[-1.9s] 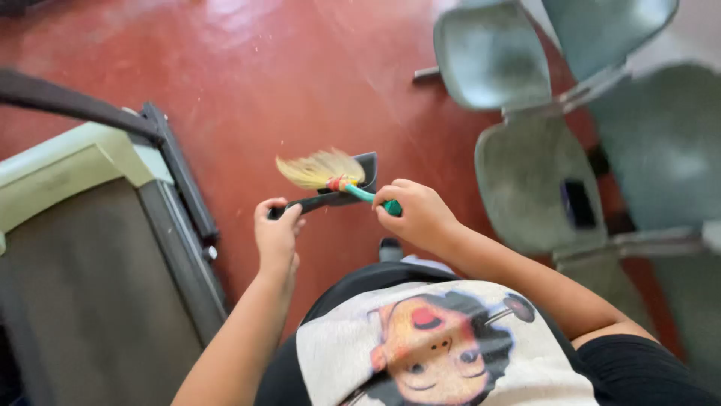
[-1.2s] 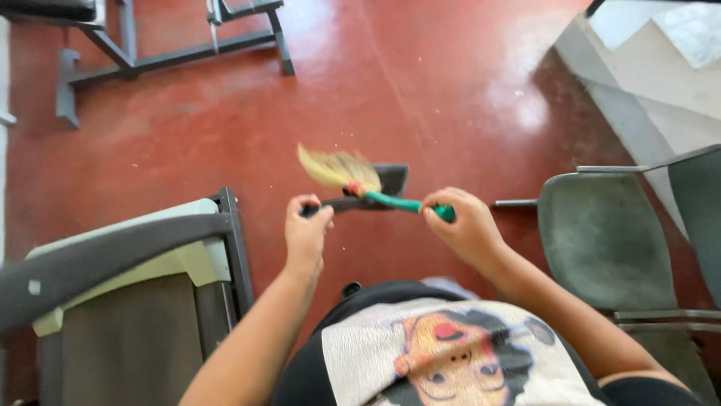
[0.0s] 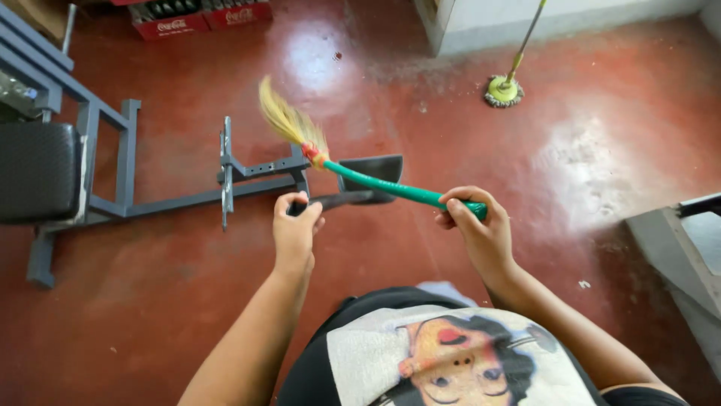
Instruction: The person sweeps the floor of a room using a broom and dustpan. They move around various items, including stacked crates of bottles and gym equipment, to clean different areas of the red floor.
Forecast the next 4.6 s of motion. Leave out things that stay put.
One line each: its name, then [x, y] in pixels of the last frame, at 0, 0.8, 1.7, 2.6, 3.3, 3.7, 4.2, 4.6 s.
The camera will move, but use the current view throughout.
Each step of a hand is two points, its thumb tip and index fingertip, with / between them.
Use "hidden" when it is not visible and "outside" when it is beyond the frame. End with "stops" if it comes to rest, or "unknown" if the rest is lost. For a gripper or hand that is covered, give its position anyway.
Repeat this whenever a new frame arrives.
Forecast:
straw broom with green handle: [338, 169] outside outside outside outside outside outside outside
black long-handled dustpan: [358, 195] outside outside outside outside outside outside outside
left hand: [319, 204]/[305, 201] outside outside outside outside outside outside outside
right hand: [452, 203]/[445, 201] outside outside outside outside outside outside outside

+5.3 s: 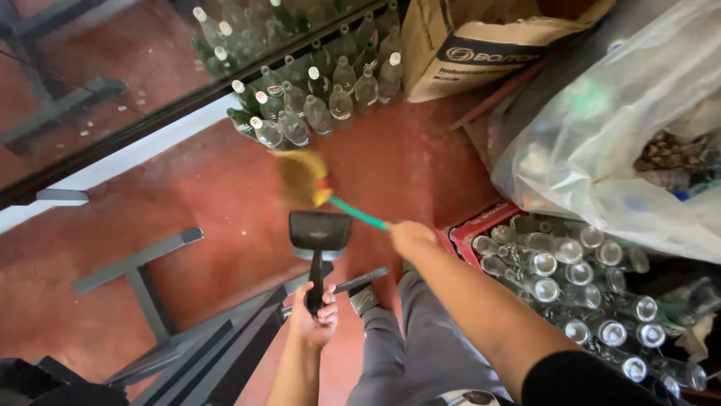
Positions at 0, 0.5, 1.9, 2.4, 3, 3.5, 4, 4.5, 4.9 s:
straw broom with green handle: [340, 204] [413, 146] [440, 162] [454, 176] [418, 235] [485, 207] [452, 291] [399, 285] [445, 334]
black long-handled dustpan: [318, 244] [358, 204] [377, 194] [382, 208] [379, 241] [434, 242] [404, 365] outside outside
left hand: [309, 281]/[328, 286] [352, 226]/[368, 241] [374, 199]/[383, 220] [356, 242]/[360, 266] [365, 241]/[366, 262] [421, 280]/[424, 303] outside outside outside
right hand: [400, 234]/[400, 234] [470, 238]/[466, 224] [454, 231]/[450, 221] [496, 281]/[492, 265] [485, 325]/[477, 310] [481, 261]/[479, 258] [518, 386]/[509, 362] [437, 347]/[436, 332] outside

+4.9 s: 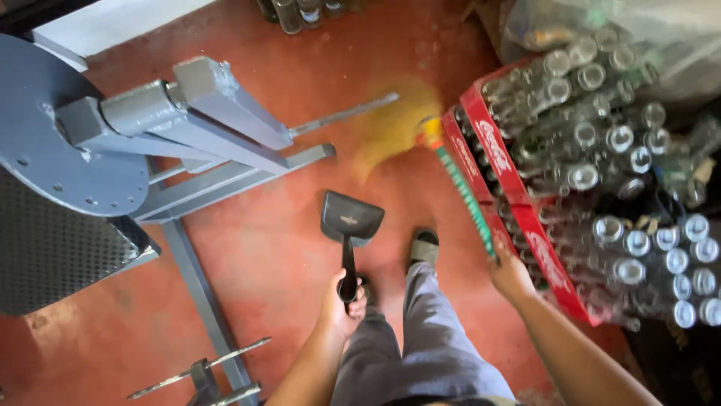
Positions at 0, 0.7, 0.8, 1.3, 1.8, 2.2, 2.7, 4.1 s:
straw broom with green handle: [446, 160] [468, 257] [493, 264] [443, 283] [357, 327] [345, 314] [258, 249] [282, 374]
black long-handled dustpan: [348, 230] [366, 253] [378, 261] [381, 323] [306, 392] outside [229, 394] outside
left hand: [340, 272]/[354, 280] [358, 289]/[366, 305] [368, 295]/[374, 319] [365, 363]/[381, 378] outside outside outside outside
right hand: [492, 260]/[491, 236] [499, 335]/[497, 322] [498, 321]/[491, 316] [517, 354]/[508, 338] [407, 354]/[408, 361] [402, 365]/[398, 362] [276, 275]/[272, 273] [343, 374]/[349, 365]

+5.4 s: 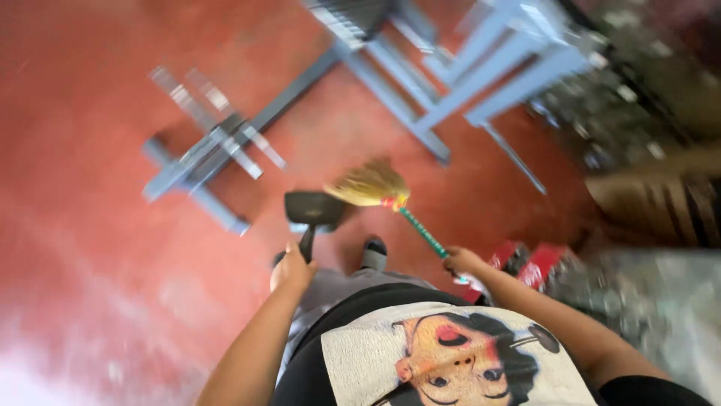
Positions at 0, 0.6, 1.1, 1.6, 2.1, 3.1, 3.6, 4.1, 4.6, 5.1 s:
straw broom with green handle: [408, 215] [342, 154] [285, 158] [309, 155] [332, 189] [244, 272] [289, 343] [163, 284] [220, 341] [158, 354]
black long-handled dustpan: [312, 219] [276, 244] [272, 238] [274, 241] [284, 266] [275, 380] outside outside outside outside
left hand: [314, 263]/[294, 252] [308, 273]/[291, 276] [295, 258]/[286, 265] [295, 254]/[289, 261] [308, 285]/[296, 287] [315, 403]/[303, 404] outside outside outside outside
right hand: [443, 267]/[439, 260] [366, 176]/[367, 176] [337, 161]/[330, 156] [366, 153]/[361, 146] [405, 154]/[397, 149] [300, 249]/[298, 244] [327, 291]/[312, 285] [209, 267]/[208, 265] [209, 270]/[208, 269] [190, 311]/[195, 314]

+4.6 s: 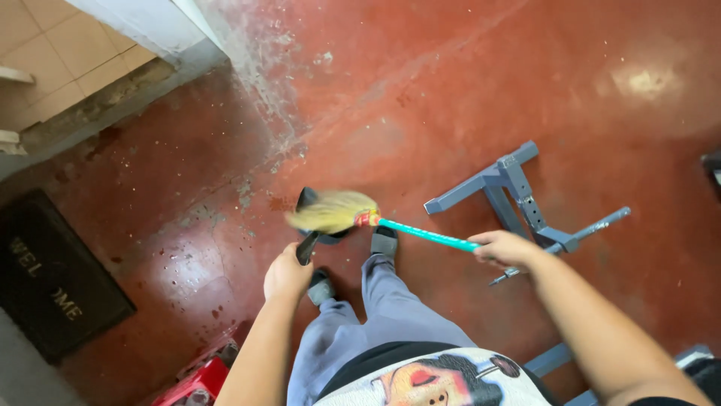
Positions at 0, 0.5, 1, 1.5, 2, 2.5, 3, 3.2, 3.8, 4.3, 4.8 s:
straw broom with green handle: [388, 224] [378, 147] [280, 202] [241, 235] [153, 231] [4, 174] outside outside outside outside [21, 150]
black long-handled dustpan: [315, 235] [295, 229] [208, 269] [129, 308] [118, 301] [33, 240] outside outside outside outside outside
left hand: [310, 262]/[299, 248] [296, 273]/[287, 259] [188, 329]/[181, 315] [138, 344]/[134, 333] [124, 329]/[119, 322] [64, 273]/[57, 272] outside outside outside outside outside
right hand: [478, 255]/[469, 243] [412, 189]/[407, 192] [375, 218]/[371, 198] [289, 234]/[291, 233] [231, 210]/[237, 200] [126, 106]/[130, 98] [25, 116]/[12, 113] outside outside [19, 61]/[31, 69] [50, 65]/[61, 74]

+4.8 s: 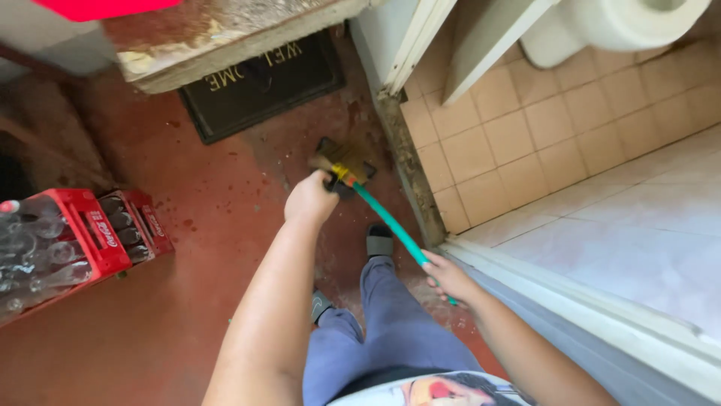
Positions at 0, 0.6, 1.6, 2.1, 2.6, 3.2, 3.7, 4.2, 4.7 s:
straw broom with green handle: [363, 193] [371, 215] [242, 162] [236, 143] [141, 73] [105, 117] [106, 153] [142, 131] [138, 199]
black long-handled dustpan: [336, 180] [255, 286] [151, 214] [74, 224] [34, 208] [34, 200] [36, 202] [54, 206] [91, 258]
left hand: [331, 194]/[330, 182] [233, 324]/[229, 307] [146, 252]/[131, 244] [80, 271]/[64, 263] [51, 243]/[35, 247] [62, 226]/[47, 229] [57, 240]/[39, 243] [70, 253]/[54, 253] [94, 295]/[83, 289]
right hand: [427, 265]/[421, 252] [404, 270]/[406, 277] [316, 208]/[316, 196] [252, 198]/[258, 190] [181, 143]/[183, 123] [165, 173]/[171, 162] [175, 164]/[177, 155] [188, 158]/[201, 154] [216, 227]/[228, 208]

